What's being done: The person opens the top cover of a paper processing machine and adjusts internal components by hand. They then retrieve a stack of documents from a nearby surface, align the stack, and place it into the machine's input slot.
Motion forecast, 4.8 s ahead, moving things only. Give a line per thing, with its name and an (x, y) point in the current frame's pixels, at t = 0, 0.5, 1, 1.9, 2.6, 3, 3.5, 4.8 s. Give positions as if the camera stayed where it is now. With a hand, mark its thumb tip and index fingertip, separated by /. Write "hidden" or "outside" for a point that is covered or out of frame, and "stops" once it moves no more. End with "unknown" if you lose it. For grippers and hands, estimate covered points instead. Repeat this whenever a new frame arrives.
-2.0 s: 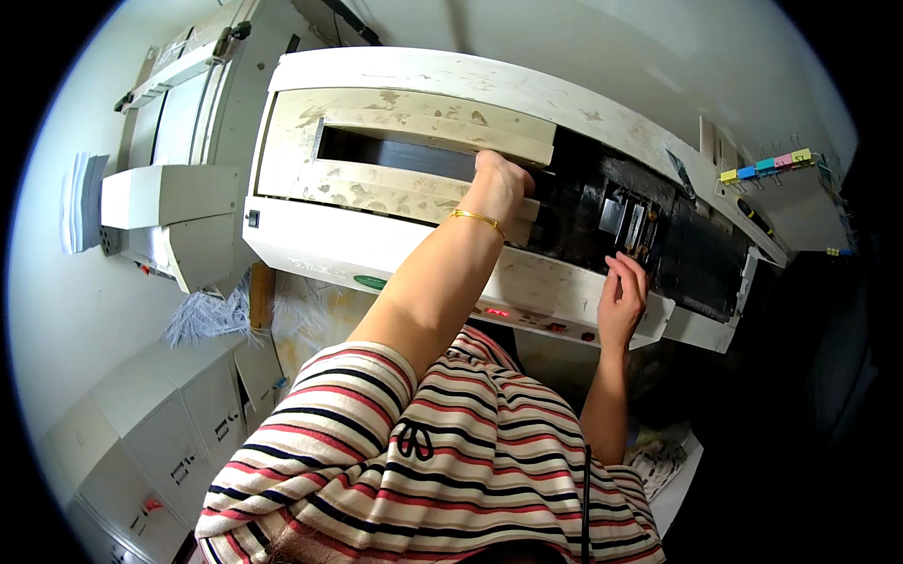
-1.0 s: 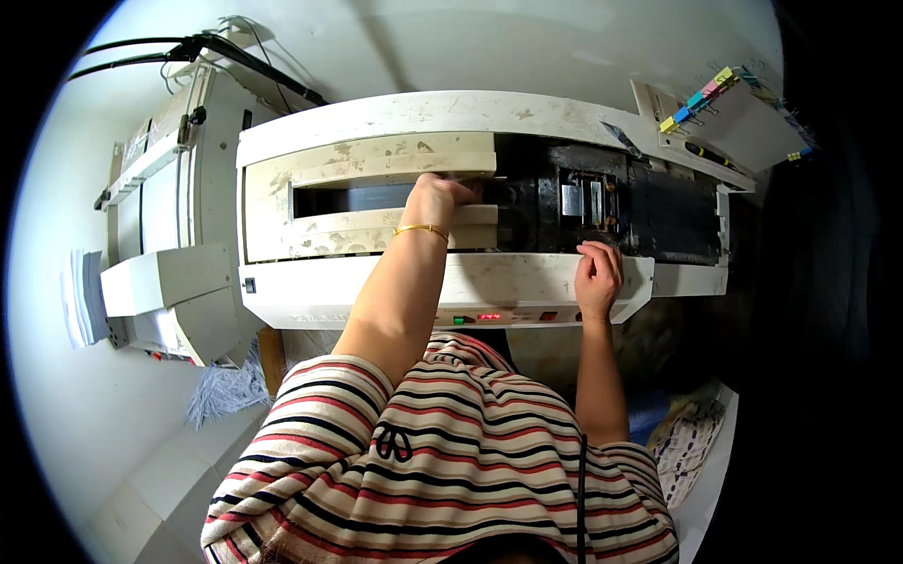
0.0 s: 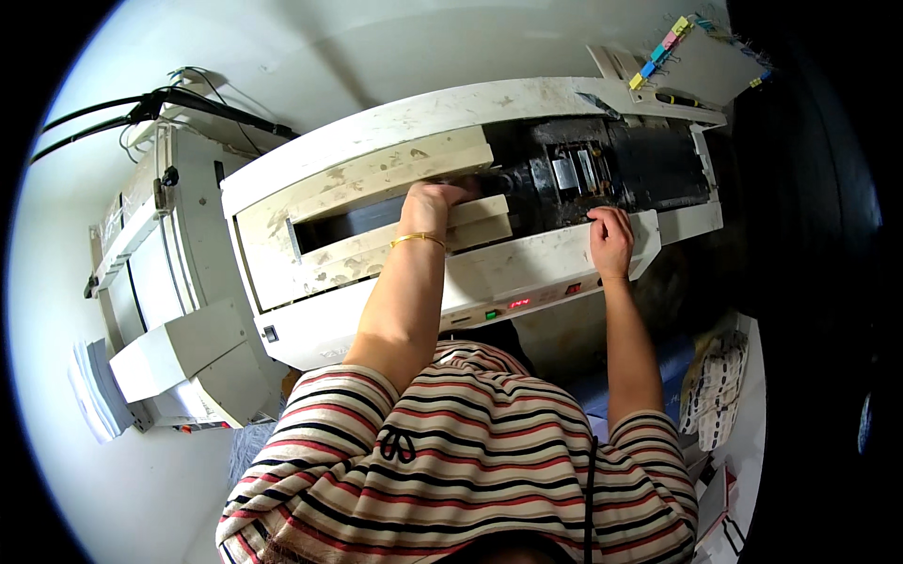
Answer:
left hand: (426, 153)/(442, 142) (428, 147)/(446, 136) (320, 192)/(330, 175) (409, 188)/(420, 178) (417, 167)/(435, 152) (414, 171)/(432, 154) (409, 159)/(426, 141) (410, 149)/(431, 133)

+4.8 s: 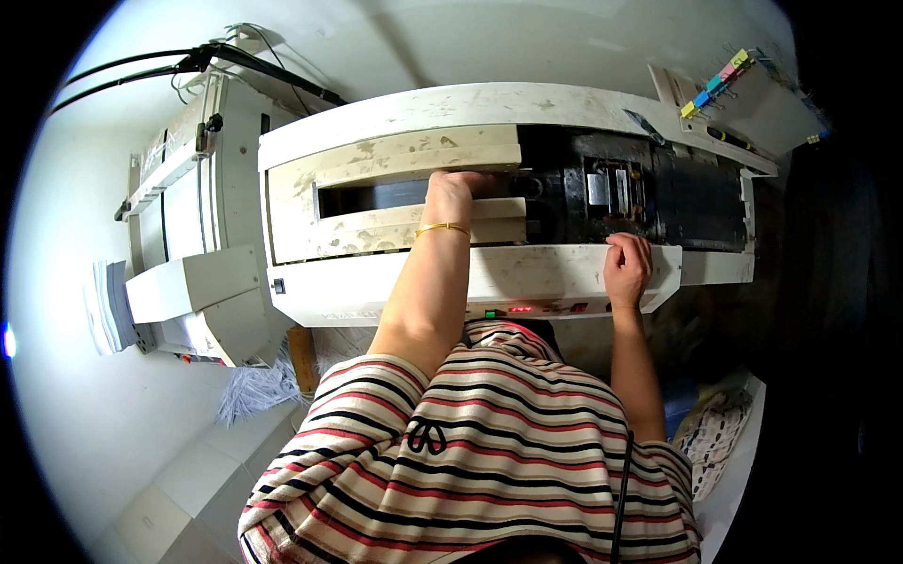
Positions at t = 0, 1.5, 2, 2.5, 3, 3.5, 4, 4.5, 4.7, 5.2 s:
left hand: (445, 136)/(469, 125) (513, 162)/(520, 168) (517, 166)/(521, 169) (294, 197)/(310, 186) (289, 309)/(281, 286) (288, 311)/(282, 290) (356, 199)/(378, 189) (454, 165)/(467, 158) (453, 166)/(467, 159) (460, 165)/(478, 155)

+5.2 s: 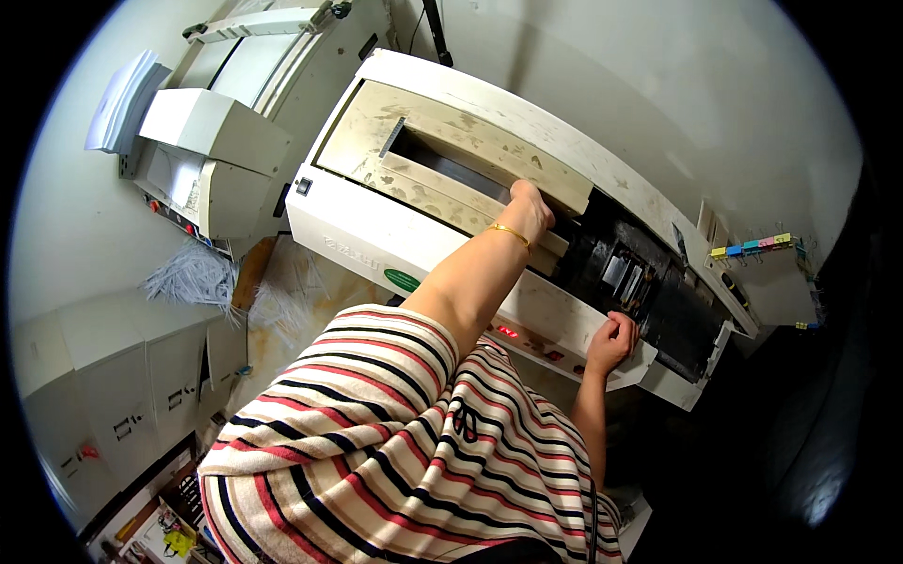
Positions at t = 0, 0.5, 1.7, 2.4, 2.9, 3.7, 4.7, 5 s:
translucent grey tape strip: (680, 241) (680, 241) (680, 241) (680, 241) (680, 241) (680, 241) (696, 248) (656, 267)
left hand: (518, 186)/(535, 188) (528, 207)/(526, 207) (504, 173)/(517, 170) (523, 166)/(551, 173) (517, 159)/(546, 160) (508, 155)/(535, 152) (623, 270)/(625, 264) (652, 285)/(641, 259)
right hand: (619, 317)/(612, 313) (616, 318)/(612, 314) (613, 321)/(610, 315) (612, 319)/(610, 315) (612, 321)/(611, 316) (646, 289)/(654, 282) (696, 268)/(700, 261) (663, 292)/(668, 282)

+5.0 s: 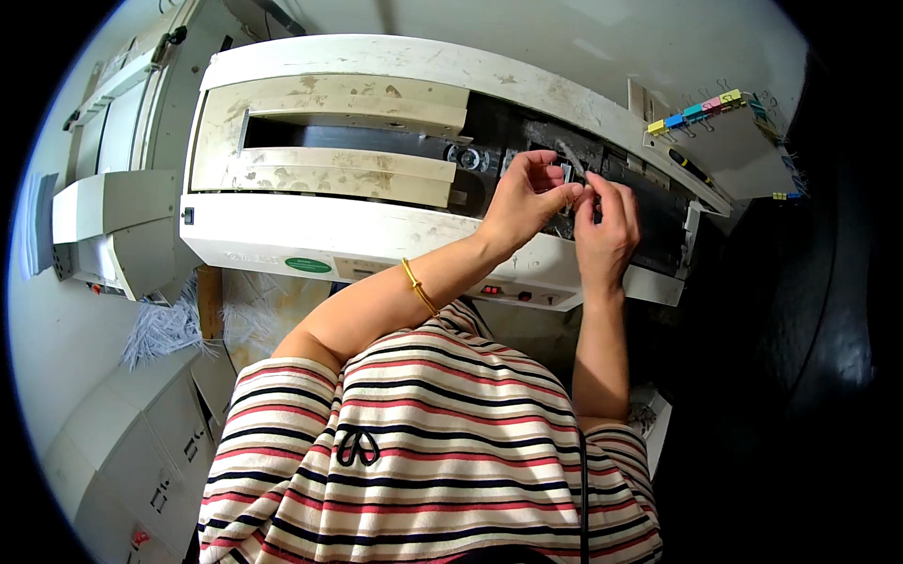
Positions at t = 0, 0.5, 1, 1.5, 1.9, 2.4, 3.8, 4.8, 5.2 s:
translucent grey tape strip: (573, 162) (548, 190) (534, 211) (539, 224) (554, 220) hidden (616, 119) (589, 171) (577, 159)
left hand: (573, 184)/(554, 158) (558, 197)/(544, 177) (525, 202)/(521, 201) (523, 201)/(529, 216) (511, 200)/(528, 184) (553, 224)/(532, 220) (475, 206)/(490, 208) (524, 187)/(538, 191) (551, 161)/(546, 157)
right hand: (591, 189)/(593, 176) (547, 227)/(554, 218) (531, 250)/(536, 242) (533, 260)/(537, 252) (543, 259)/(546, 253) (529, 260)/(529, 257) (604, 117)/(614, 114) (598, 167)/(600, 167) (572, 166)/(576, 169)

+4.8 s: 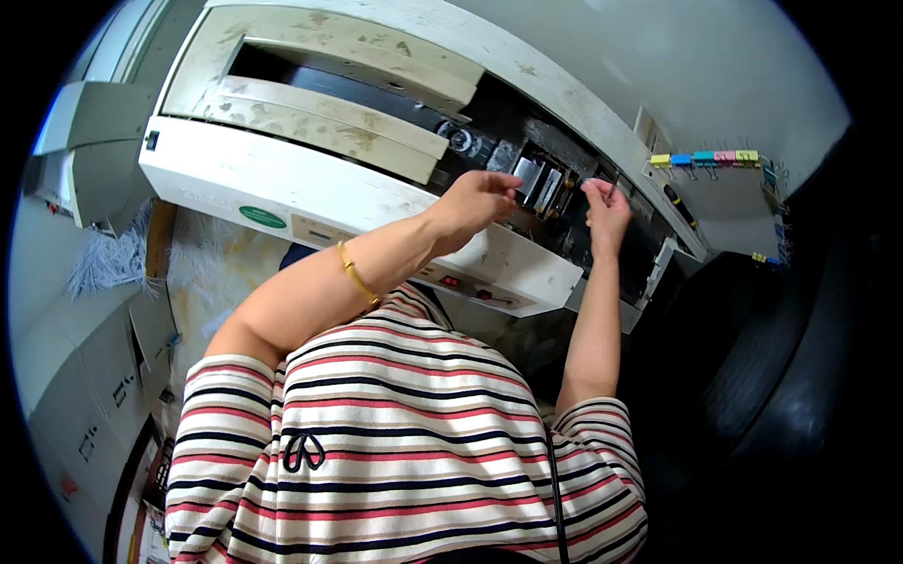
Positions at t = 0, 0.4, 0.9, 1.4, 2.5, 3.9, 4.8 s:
translucent grey tape strip: (578, 183) (570, 168) (558, 165) (501, 157) (432, 126) (427, 128) (423, 124)
left hand: (513, 183)/(526, 191) (543, 163)/(539, 158) (536, 161)/(534, 162) (486, 115)/(484, 106) (384, 46)/(427, 79) (387, 46)/(428, 89) (392, 43)/(419, 75)
right hand: (590, 182)/(590, 182) (563, 174)/(566, 178) (555, 172)/(558, 172) (523, 171)/(520, 157) (450, 149)/(450, 143) (442, 143)/(438, 140) (438, 140)/(434, 135)

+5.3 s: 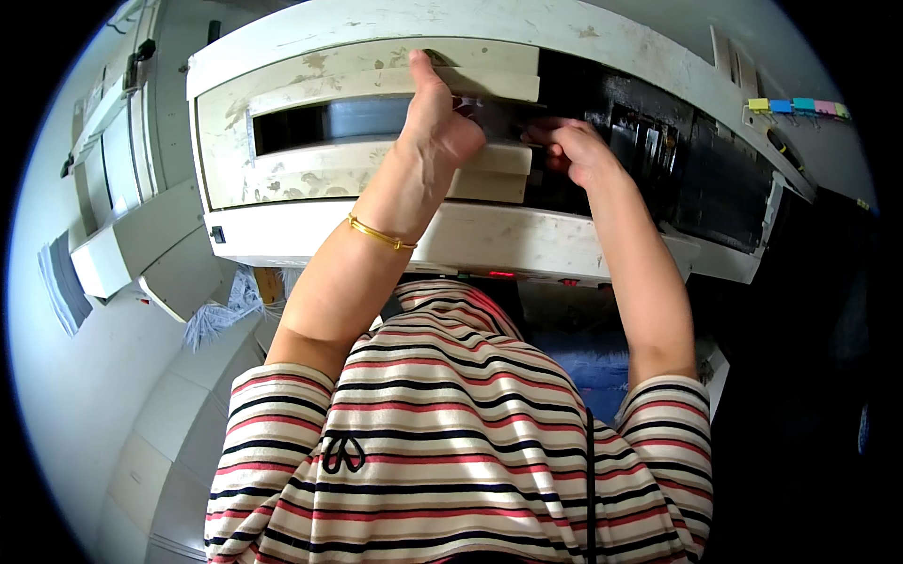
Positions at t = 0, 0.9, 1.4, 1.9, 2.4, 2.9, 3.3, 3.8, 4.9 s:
left hand: (415, 51)/(474, 58) (425, 47)/(463, 60) (426, 43)/(470, 64) (426, 42)/(466, 65) (425, 40)/(459, 60) (427, 42)/(462, 59) (427, 44)/(462, 60) (431, 46)/(464, 61) (469, 143)/(452, 111)
right hand: (530, 131)/(524, 124) (515, 125)/(506, 116) (521, 123)/(511, 112) (510, 124)/(502, 115) (516, 124)/(501, 112) (534, 132)/(525, 122) (536, 133)/(521, 122) (533, 127)/(521, 124) (533, 149)/(523, 132)

